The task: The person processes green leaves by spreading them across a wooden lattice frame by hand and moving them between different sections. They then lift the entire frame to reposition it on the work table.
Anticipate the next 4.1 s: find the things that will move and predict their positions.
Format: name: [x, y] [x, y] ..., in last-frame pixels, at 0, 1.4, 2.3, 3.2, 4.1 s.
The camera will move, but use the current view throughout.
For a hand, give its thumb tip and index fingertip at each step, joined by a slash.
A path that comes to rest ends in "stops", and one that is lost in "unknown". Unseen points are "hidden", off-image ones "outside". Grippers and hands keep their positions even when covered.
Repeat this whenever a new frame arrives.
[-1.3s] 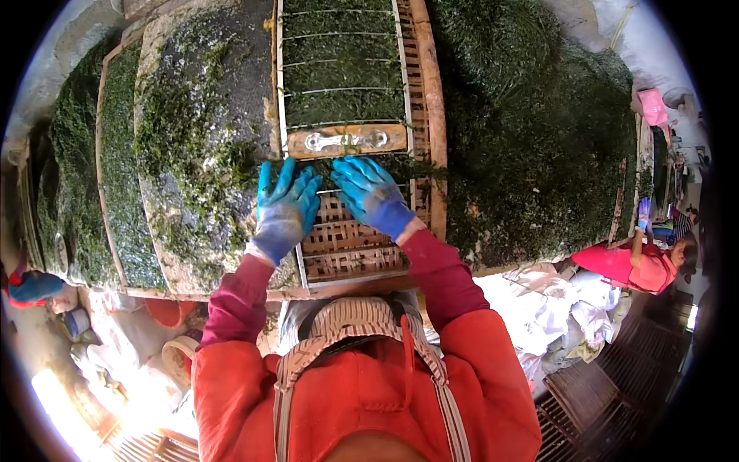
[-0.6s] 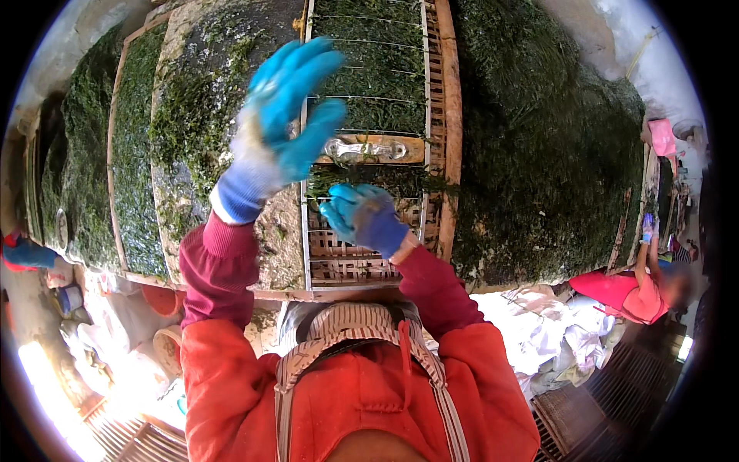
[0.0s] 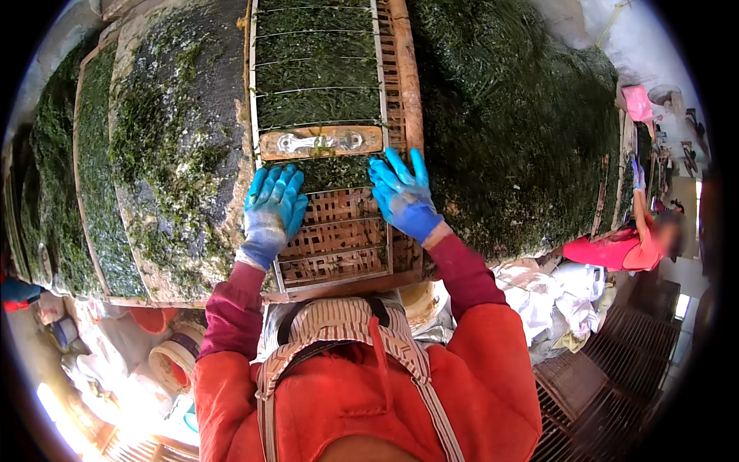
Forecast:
wooden press block with metal handle: [321, 142] [321, 142] [321, 142] [321, 142] [337, 139]
left hand: [301, 202]/[298, 176] [315, 218]/[317, 189] [173, 192]/[154, 177] [279, 206]/[280, 181] [314, 150]/[310, 138]
right hand: [382, 192]/[374, 171] [310, 204]/[304, 179] [362, 191]/[354, 171] [345, 198]/[333, 175] [481, 179]/[492, 175]

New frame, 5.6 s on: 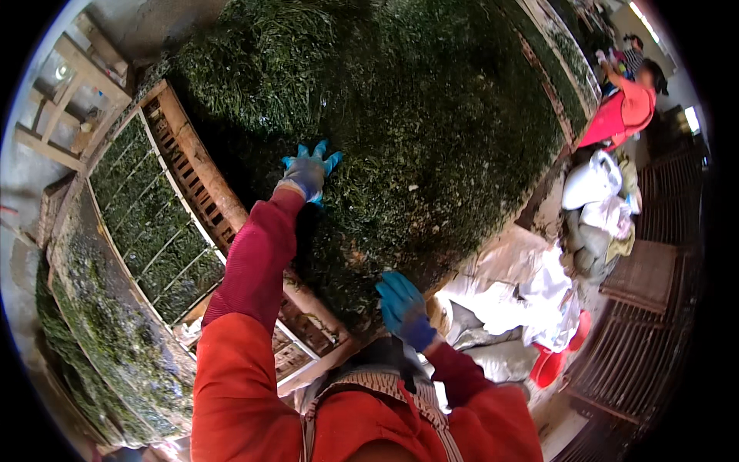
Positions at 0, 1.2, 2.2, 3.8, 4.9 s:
bunch of green seaweed strands: hidden [334, 127] [358, 59] [468, 24] [331, 363]
left hand: [313, 194]/[339, 154] [239, 170]/[220, 150] [341, 141]/[332, 128] outside [279, 375]/[323, 353]
right hand: [385, 301]/[381, 284] [339, 134]/[334, 123] outside unknown

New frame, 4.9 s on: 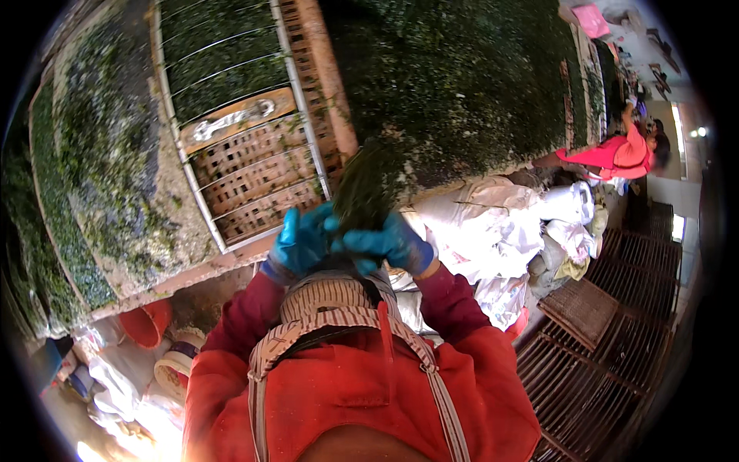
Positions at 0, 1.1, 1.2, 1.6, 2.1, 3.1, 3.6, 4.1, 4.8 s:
bunch of green seaweed strands: [364, 202] [273, 136] [269, 138] [259, 140] [261, 142] [248, 149] [243, 155] [251, 150] [243, 156]
left hand: [297, 206]/[343, 202] [222, 152]/[194, 115] [217, 156]/[187, 120] [234, 186]/[234, 154] [230, 182]/[234, 152] [240, 197]/[239, 171] [306, 163]/[302, 137] [243, 191]/[241, 168] [115, 180]/[90, 165]
right hand: [351, 237]/[335, 225] [332, 102]/[326, 93] [376, 84]/[375, 72] [275, 174]/[259, 158] [441, 140]/[450, 130] [300, 155]/[287, 135] [323, 128]/[317, 110] [301, 144]/[290, 128] [315, 149]/[298, 140]

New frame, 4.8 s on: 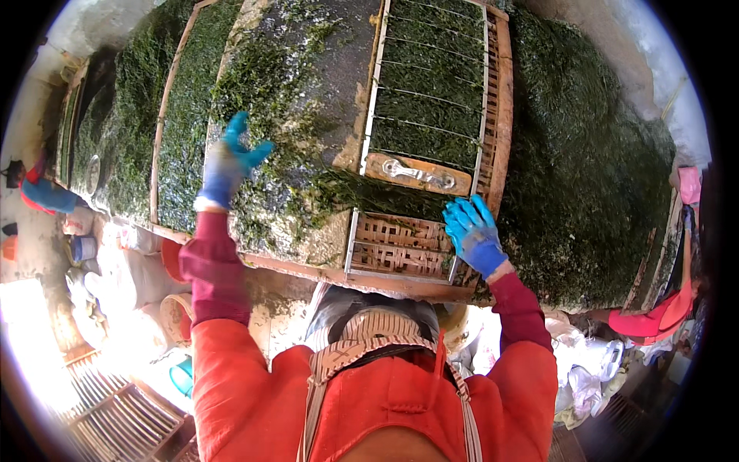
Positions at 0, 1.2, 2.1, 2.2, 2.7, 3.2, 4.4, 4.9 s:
bunch of green seaweed strands: [393, 199] [393, 199] [421, 206] [424, 206] [411, 202] [400, 202] [420, 204] [390, 199]
left hand: [267, 145]/[244, 113] [369, 222]/[371, 195] [328, 182]/[314, 160] [337, 195]/[320, 177] [393, 229]/[391, 196] [338, 211]/[329, 182] [374, 227]/[371, 199] [407, 243]/[415, 214]
right hand: [454, 228]/[445, 213] [409, 233]/[406, 210] [364, 217]/[365, 202] [370, 230]/[366, 208] [432, 211]/[460, 190] [411, 221]/[416, 185] [386, 223]/[380, 205] [413, 217]/[418, 198]

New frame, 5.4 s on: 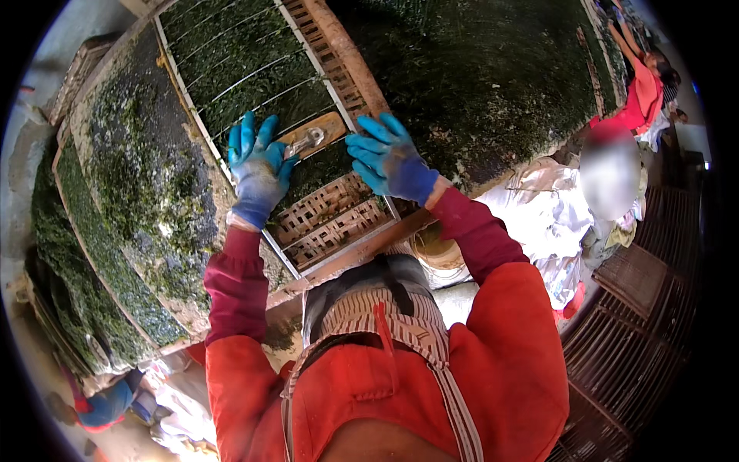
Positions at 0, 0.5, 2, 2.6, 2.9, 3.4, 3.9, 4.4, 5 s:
wooden press block with metal handle: [307, 139] [322, 164] [363, 135] stops
bunch of green seaweed strands: hidden hidden [459, 27] [452, 38] [466, 14] outside outside outside outside
left hand: [287, 156]/[279, 148] [309, 178]/[302, 180] [445, 19]/[445, 2] [377, 36]/[355, 17] [396, 37]/[374, 13] [438, 11]/[433, 4] [436, 34]/[406, 4] [429, 25]/[422, 19] [404, 93]/[400, 89]
right hand: [361, 167]/[347, 148] [369, 131]/[366, 111] [484, 92]/[499, 66] [476, 36]/[466, 34] outside unknown

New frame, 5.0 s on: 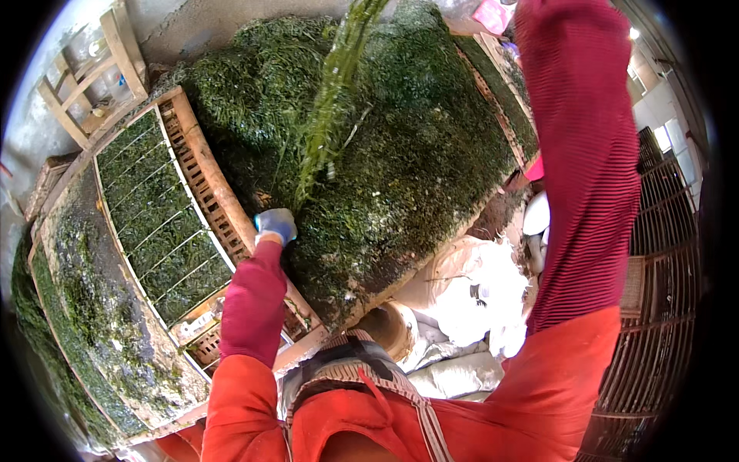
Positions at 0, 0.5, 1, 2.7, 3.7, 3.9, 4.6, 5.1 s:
bunch of green seaweed strands: [331, 92] [287, 31] [354, 96] [339, 133] [310, 360] [290, 396] [219, 340] [230, 333]
left hand: [283, 225]/[282, 222] [302, 86]/[302, 81] [282, 230]/[282, 229] [323, 236]/[325, 234] [276, 365]/[321, 356] [238, 363]/[256, 350] [192, 344]/[157, 333] [206, 351]/[190, 333]

